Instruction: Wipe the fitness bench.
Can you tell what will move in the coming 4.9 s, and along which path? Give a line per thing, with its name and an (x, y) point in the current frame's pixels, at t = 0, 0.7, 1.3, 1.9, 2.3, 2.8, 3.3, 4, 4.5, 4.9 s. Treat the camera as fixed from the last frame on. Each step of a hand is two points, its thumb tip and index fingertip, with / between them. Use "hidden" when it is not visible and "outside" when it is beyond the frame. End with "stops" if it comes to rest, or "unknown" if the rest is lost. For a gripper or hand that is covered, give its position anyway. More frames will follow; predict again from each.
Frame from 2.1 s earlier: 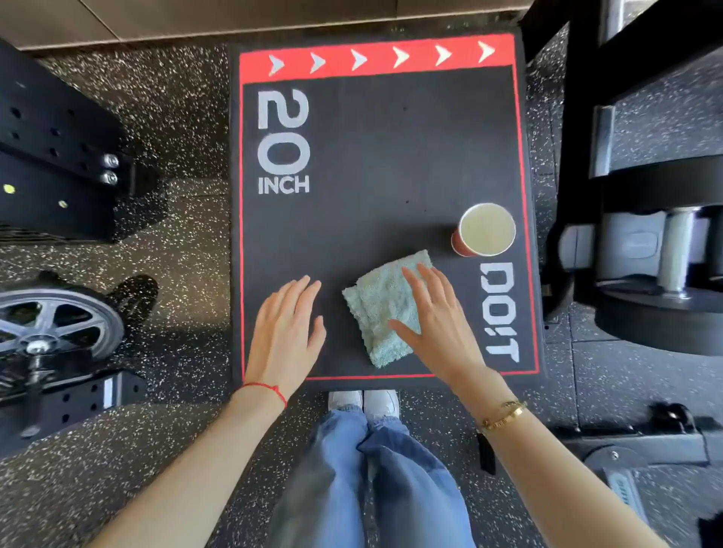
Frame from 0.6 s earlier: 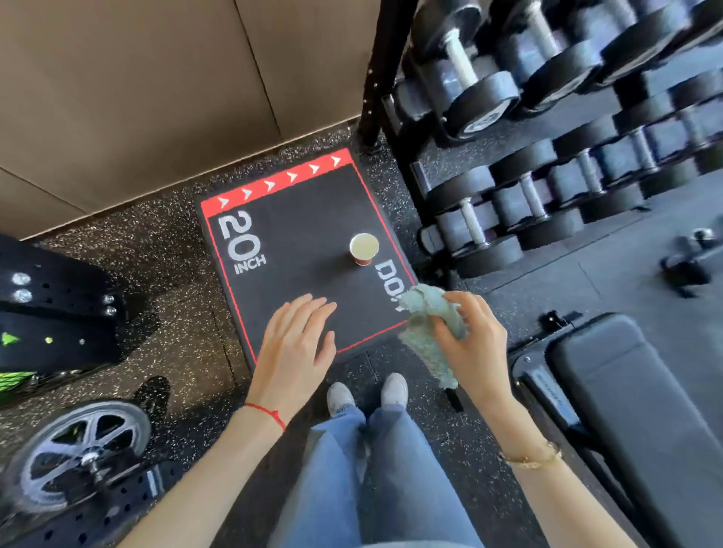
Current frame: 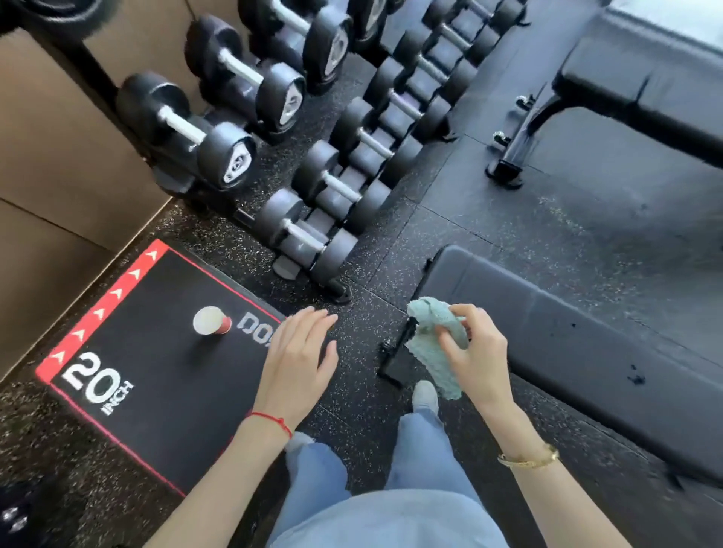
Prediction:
light green towel: (436, 342) (533, 299) (488, 304) (494, 304) (475, 300) (473, 294) (467, 279) (485, 294) (509, 322) (487, 336)
left hand: (330, 341)/(332, 319) (479, 292)/(477, 280) (445, 295)/(445, 282) (441, 294)/(441, 277) stops
right hand: (440, 330)/(446, 315) (533, 297)/(541, 288) (483, 310)/(489, 292) (492, 308)/(498, 289) (471, 306)/(473, 286) (462, 295)/(462, 275) (461, 281)/(461, 264) (484, 296)/(483, 280) (505, 324)/(506, 306) (483, 339)/(483, 321)

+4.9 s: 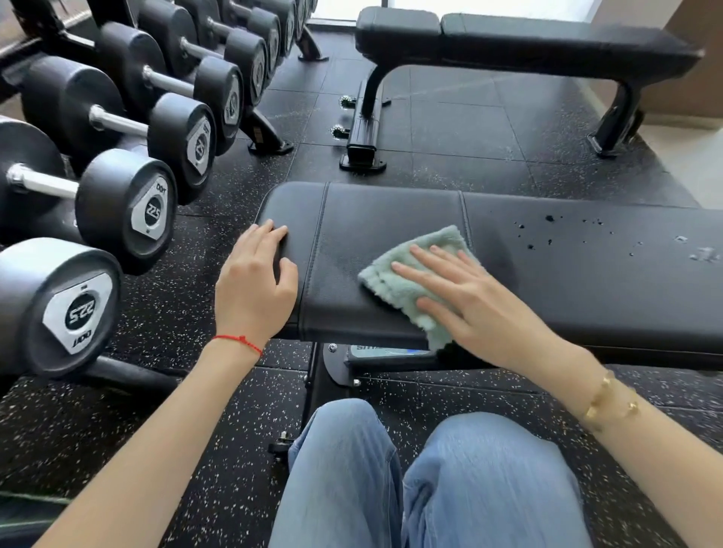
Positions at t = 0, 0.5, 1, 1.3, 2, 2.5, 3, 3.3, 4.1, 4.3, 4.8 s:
light green towel: (420, 281) (354, 276) (318, 255) (332, 199) (385, 233) (406, 255) (452, 242) (434, 246) (526, 248) (508, 214) (544, 246)
left hand: (282, 259)/(280, 229) (271, 286)/(258, 255) (258, 298)/(239, 268) (273, 276)/(254, 246) (310, 243)/(302, 222) (313, 243)/(303, 222) (317, 242)/(307, 221) (326, 245)/(312, 217) (379, 257)/(367, 229) stops
right hand: (418, 295)/(397, 258) (352, 289)/(327, 256) (315, 273)/(291, 244) (301, 203)/(291, 178) (375, 247)/(358, 218) (384, 271)/(370, 234) (439, 249)/(432, 218) (407, 255)/(396, 222) (515, 261)/(501, 227) (481, 205)/(476, 182) (527, 251)/(517, 222)

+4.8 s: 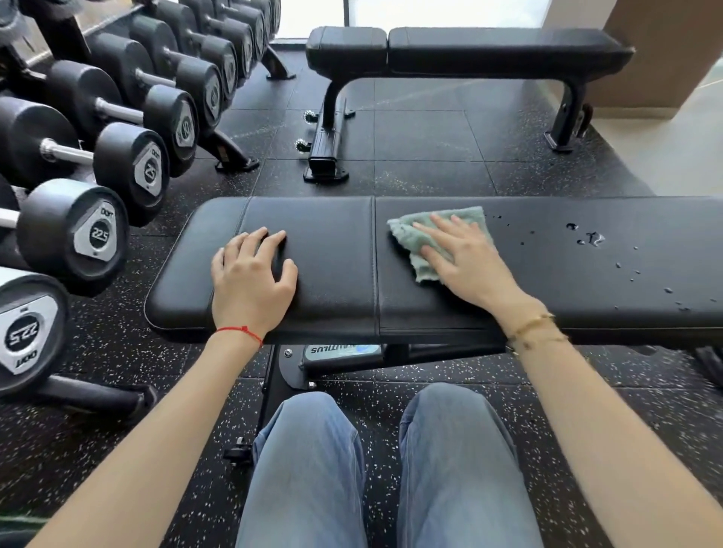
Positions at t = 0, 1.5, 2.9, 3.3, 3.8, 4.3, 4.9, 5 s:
light green towel: (438, 240) (412, 253) (392, 257) (391, 234) (369, 218) (320, 227) (274, 204) (244, 203)
left hand: (286, 261)/(279, 237) (318, 259)/(310, 238) (318, 261)/(310, 238) (315, 262)/(311, 238) (270, 268)/(263, 245) (221, 268)/(219, 245) stops
right hand: (422, 245)/(416, 219) (399, 268)/(382, 237) (390, 272)/(366, 246) (377, 249)/(358, 223) (348, 221)/(340, 199) (306, 235)/(293, 212) (256, 206)/(244, 188) (225, 201)/(215, 186)

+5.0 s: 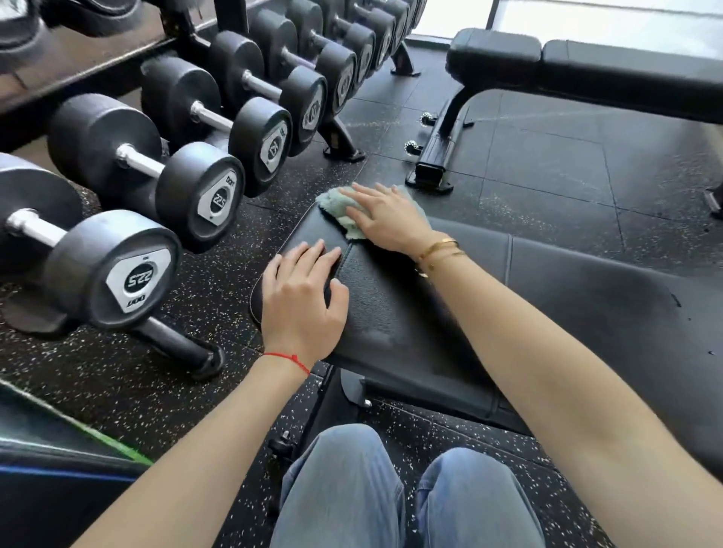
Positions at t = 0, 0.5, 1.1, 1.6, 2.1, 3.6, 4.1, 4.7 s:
light green towel: (366, 211) (415, 235) (438, 333) (486, 298) (534, 286) (600, 337) (600, 385) (649, 400)
left hand: (332, 279)/(333, 249) (334, 279)/(336, 252) (336, 282)/(334, 253) (341, 283)/(336, 253) (399, 302)/(393, 263) (450, 314)/(442, 276) stops
right hand: (349, 206)/(342, 187) (400, 252)/(388, 223) (410, 355)/(401, 308) (449, 308)/(444, 269) (500, 292)/(501, 254) (590, 351)/(580, 307) (582, 403)/(568, 349) (626, 414)/(617, 359)

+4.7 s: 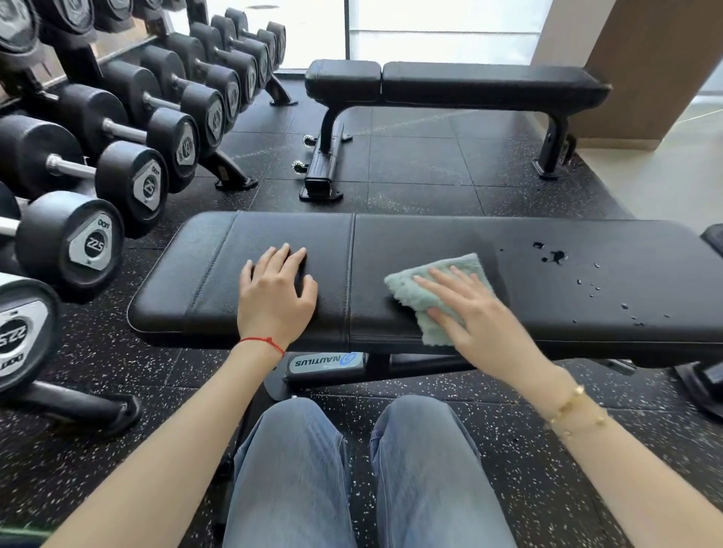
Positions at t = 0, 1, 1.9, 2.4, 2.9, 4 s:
light green towel: (441, 294) (416, 265) (505, 270) (485, 249) (515, 269) (517, 290)
left hand: (306, 276)/(299, 251) (343, 266)/(340, 242) (423, 282)/(411, 256) stops
right hand: (430, 308)/(417, 273) (397, 279)/(392, 249) (497, 285)/(481, 256) (468, 259)/(456, 232) (497, 280)/(484, 253) (499, 305)/(486, 271)

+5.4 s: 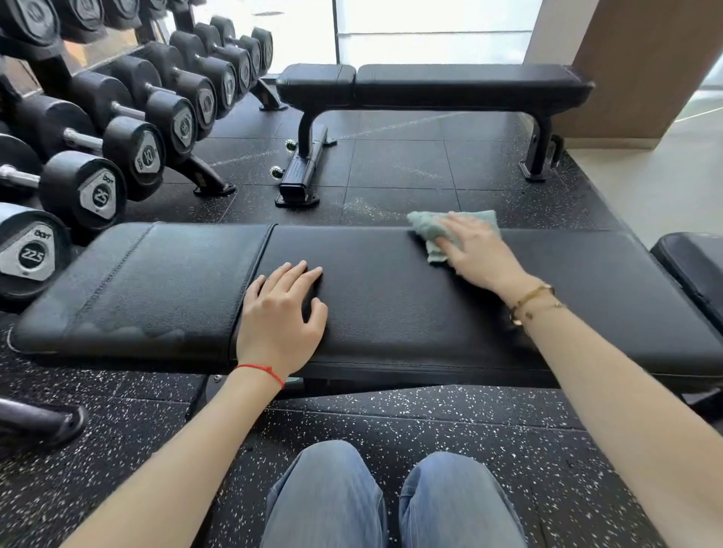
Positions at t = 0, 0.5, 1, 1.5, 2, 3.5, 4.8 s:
light green towel: (454, 233) (460, 297) (458, 320) (500, 328) (466, 329) (576, 237) (620, 311)
left hand: (315, 300)/(316, 272) (314, 300)/(315, 273) (313, 302)/(314, 273) (314, 303)/(314, 274) (327, 302)/(318, 273) (469, 304)/(458, 271) (467, 307)/(456, 274)
right hand: (437, 238)/(436, 219) (452, 311)/(440, 275) (447, 336)/(436, 297) (488, 340)/(480, 302) (451, 344)/(443, 303) (556, 235)/(548, 225) (598, 323)/(582, 288)

